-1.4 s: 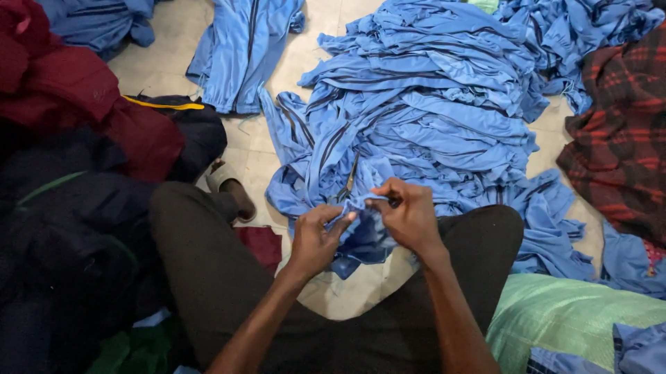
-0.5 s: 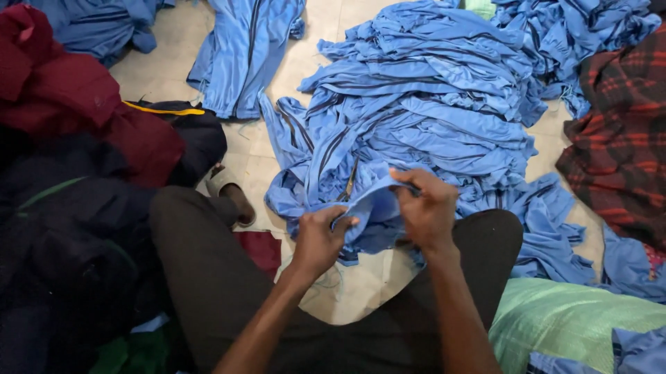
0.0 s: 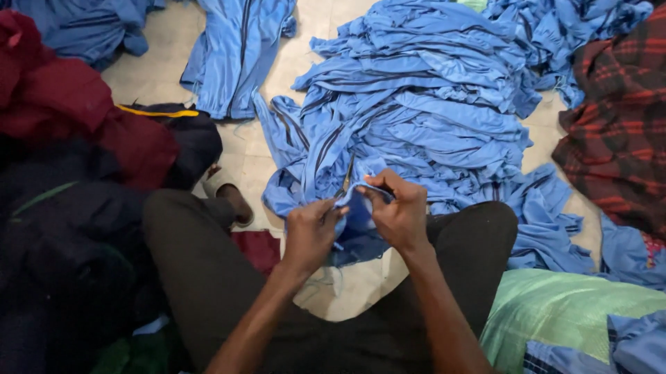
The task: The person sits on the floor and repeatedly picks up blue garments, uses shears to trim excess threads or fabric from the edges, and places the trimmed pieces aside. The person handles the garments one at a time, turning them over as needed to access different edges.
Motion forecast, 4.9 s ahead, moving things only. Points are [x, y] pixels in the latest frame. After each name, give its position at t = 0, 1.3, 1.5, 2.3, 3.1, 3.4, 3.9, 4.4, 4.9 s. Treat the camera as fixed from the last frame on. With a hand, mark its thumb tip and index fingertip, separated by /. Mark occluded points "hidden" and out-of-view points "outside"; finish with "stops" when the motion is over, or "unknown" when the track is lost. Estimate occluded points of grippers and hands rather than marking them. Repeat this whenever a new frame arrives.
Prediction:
blue track pants: [359, 218] [339, 227] [333, 234] [360, 231] [364, 229] [364, 234] [336, 231] [353, 211] [330, 226]
left hand: [342, 206]/[342, 207] [320, 201]/[326, 201] [334, 213]/[337, 204] [348, 212]/[346, 217] [352, 221]/[349, 212] [366, 235]/[362, 236] [298, 220]/[308, 207] [365, 221]/[359, 214] [300, 186]/[314, 187]
right hand: [358, 187]/[367, 186] [355, 210]/[367, 216] [345, 219]/[365, 193] [362, 197]/[374, 201] [386, 183]/[394, 184] [376, 192]/[394, 194] [367, 224]/[375, 217] [391, 183]/[388, 174] [362, 228]/[373, 225]

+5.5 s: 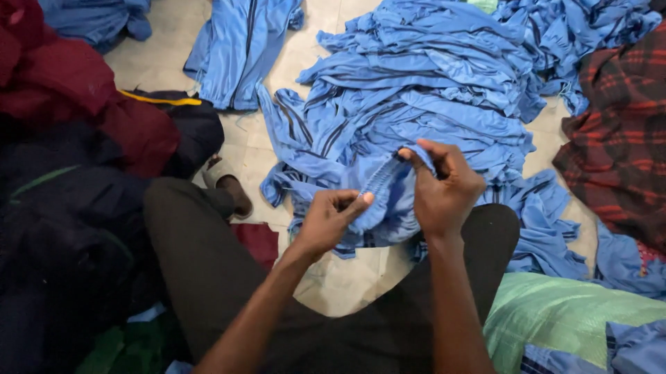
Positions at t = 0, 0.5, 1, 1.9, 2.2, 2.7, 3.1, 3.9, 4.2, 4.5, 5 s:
blue track pants: [380, 199] [367, 229] [353, 232] [341, 205] [301, 203] [216, 99] [232, 113] [271, 137] [275, 148] [287, 161] [339, 171]
thin metal threading needle: hidden hidden [353, 246] [327, 244] [318, 244] hidden hidden hidden [272, 209] hidden hidden
left hand: [368, 197]/[364, 213] [372, 249]/[371, 224] [363, 252]/[359, 183] [332, 207]/[320, 188] [276, 149]/[273, 146] [125, 53]/[112, 38] [178, 57]/[179, 53] [234, 86]/[231, 85] [247, 101]/[244, 92] [259, 107]/[269, 95] [276, 195]/[276, 178]
right hand: [403, 149]/[421, 143] [374, 188]/[380, 192] [347, 203]/[361, 192] [323, 242]/[330, 245] [325, 257]/[335, 269] [408, 307]/[427, 319] [417, 194]/[420, 188] [270, 177]/[277, 179] [266, 218]/[281, 234] [299, 255]/[306, 257] [412, 105]/[407, 101]

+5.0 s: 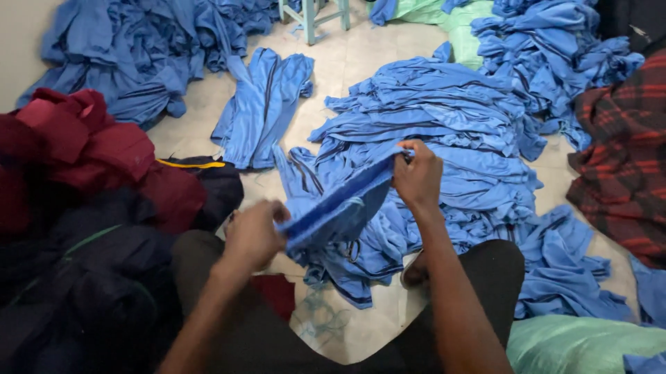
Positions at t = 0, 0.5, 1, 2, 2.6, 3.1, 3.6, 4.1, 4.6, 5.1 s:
blue track pants: [341, 213] [335, 213] [315, 212] [311, 209] [310, 217] [308, 221] [314, 226] [310, 225] [304, 222] [306, 228]
large metal shears: [352, 247] [352, 247] [352, 247] [363, 233] [321, 227] [330, 235] [312, 234] [347, 244] [363, 231] [363, 231]
left hand: [286, 237]/[286, 222] [335, 217]/[324, 201] [293, 190]/[295, 206] [291, 209]/[291, 205] [296, 192]/[286, 202] [288, 194]/[281, 206] [317, 213]/[311, 203] [292, 201]/[289, 202] [315, 207]/[310, 205] [350, 258]/[353, 260]
right hand: [401, 152]/[397, 149] [353, 167]/[347, 160] [369, 208]/[364, 219] [360, 248]/[359, 251] [347, 241]/[327, 268] [341, 237]/[330, 256] [326, 241]/[314, 262] [343, 260]/[350, 270] [314, 221]/[315, 217] [318, 219]/[336, 204]

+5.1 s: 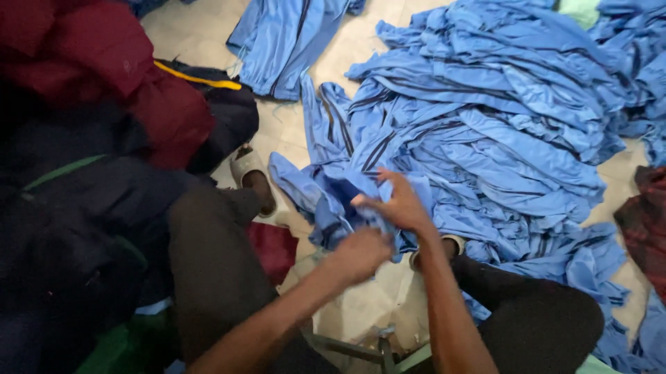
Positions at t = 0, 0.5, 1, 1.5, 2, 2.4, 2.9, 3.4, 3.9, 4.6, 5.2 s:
blue track pants: [338, 206] [382, 230] [399, 275] [402, 284] [412, 266] [566, 202] outside hidden hidden hidden hidden
light blue drawstring cord: [307, 265] [307, 265] [307, 265] [307, 265] [307, 265] [307, 265] [307, 265] [307, 265] [307, 265] [356, 277] [380, 248]
thin metal threading needle: hidden hidden hidden hidden hidden [555, 287] hidden hidden hidden hidden [471, 191]
left hand: [383, 254]/[385, 256] [369, 217]/[373, 208] [395, 283]/[387, 227] [378, 285]/[388, 239] [411, 269]/[404, 235] [616, 168]/[617, 156] outside [563, 332]/[564, 324] [378, 227]/[376, 228] [393, 232]/[391, 224] [377, 265]/[375, 259]
right hand: [356, 202]/[379, 183] [404, 228]/[407, 206] [419, 221]/[433, 244] [420, 231]/[428, 252] [436, 237]/[436, 235] [612, 241]/[598, 252] outside [593, 267]/[587, 257] [441, 175]/[435, 177] [425, 182]/[434, 200] [467, 190]/[455, 192]

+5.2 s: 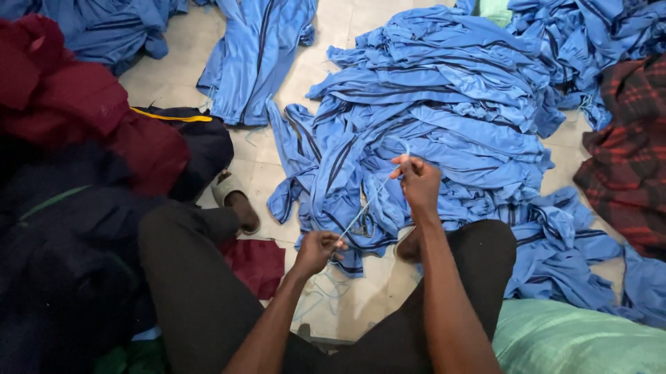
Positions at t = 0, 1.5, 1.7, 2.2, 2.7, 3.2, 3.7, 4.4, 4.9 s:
blue track pants: [333, 187] [333, 187] [333, 187] [333, 187] [333, 187] [333, 187] [333, 187] [356, 192] [357, 188]
light blue drawstring cord: [349, 229] [313, 279] [314, 279] [313, 283] [315, 284] [317, 281] [317, 263] [330, 251] [326, 270]
thin metal threading needle: [406, 158] [354, 203] [337, 208] [347, 210] [344, 212] [358, 219] [372, 191] hidden hidden
left hand: [347, 244]/[346, 240] [324, 201]/[320, 200] [328, 205]/[324, 198] [331, 207]/[328, 201] [332, 210]/[328, 206] [326, 203]/[322, 198] [325, 225]/[327, 227] [355, 170]/[352, 169] [368, 181]/[345, 173]
right hand: [402, 158]/[393, 161] [361, 194]/[349, 205] [337, 212]/[341, 207] [341, 209]/[345, 204] [339, 213]/[342, 208] [344, 215]/[347, 216] [374, 186]/[370, 185] [377, 210]/[387, 204] [380, 175]/[391, 196]

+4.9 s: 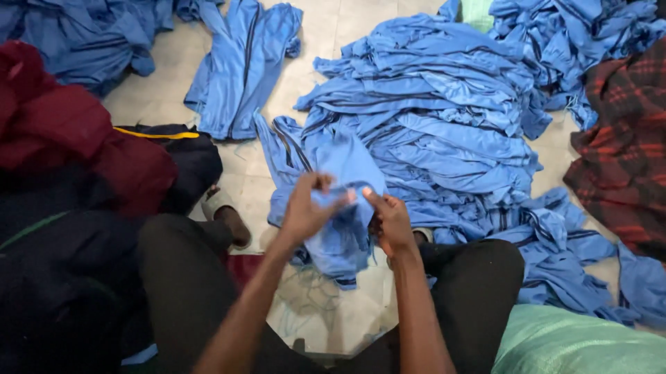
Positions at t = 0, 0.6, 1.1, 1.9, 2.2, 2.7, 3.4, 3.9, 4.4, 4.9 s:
blue track pants: [341, 203] [329, 218] [330, 233] [317, 172] [326, 232] [326, 265] [324, 271] [326, 271] [337, 270] [325, 263]
light blue drawstring cord: [310, 291] [318, 328] [314, 307] [305, 319] [299, 327] [298, 336] [299, 340] [297, 334] [310, 335] [330, 287]
thin metal threading needle: hidden hidden [378, 226] hidden hidden [368, 237] [365, 258] [334, 251] [334, 254] hidden
left hand: [349, 198]/[326, 191] [378, 257]/[360, 225] [299, 212]/[304, 196] [278, 145]/[273, 131] [325, 198]/[322, 180] [314, 255]/[323, 234] [320, 271]/[348, 245] [320, 242]/[324, 223] [333, 261]/[333, 261] [296, 239]/[307, 234]
right hand: [362, 191]/[374, 211] [353, 185]/[367, 210] [362, 238]/[386, 242] [329, 277]/[325, 280] [336, 213]/[338, 205] [364, 242]/[359, 234] [344, 254]/[344, 257] [344, 261]/[341, 248] [336, 246]/[345, 242] [347, 260]/[354, 253]

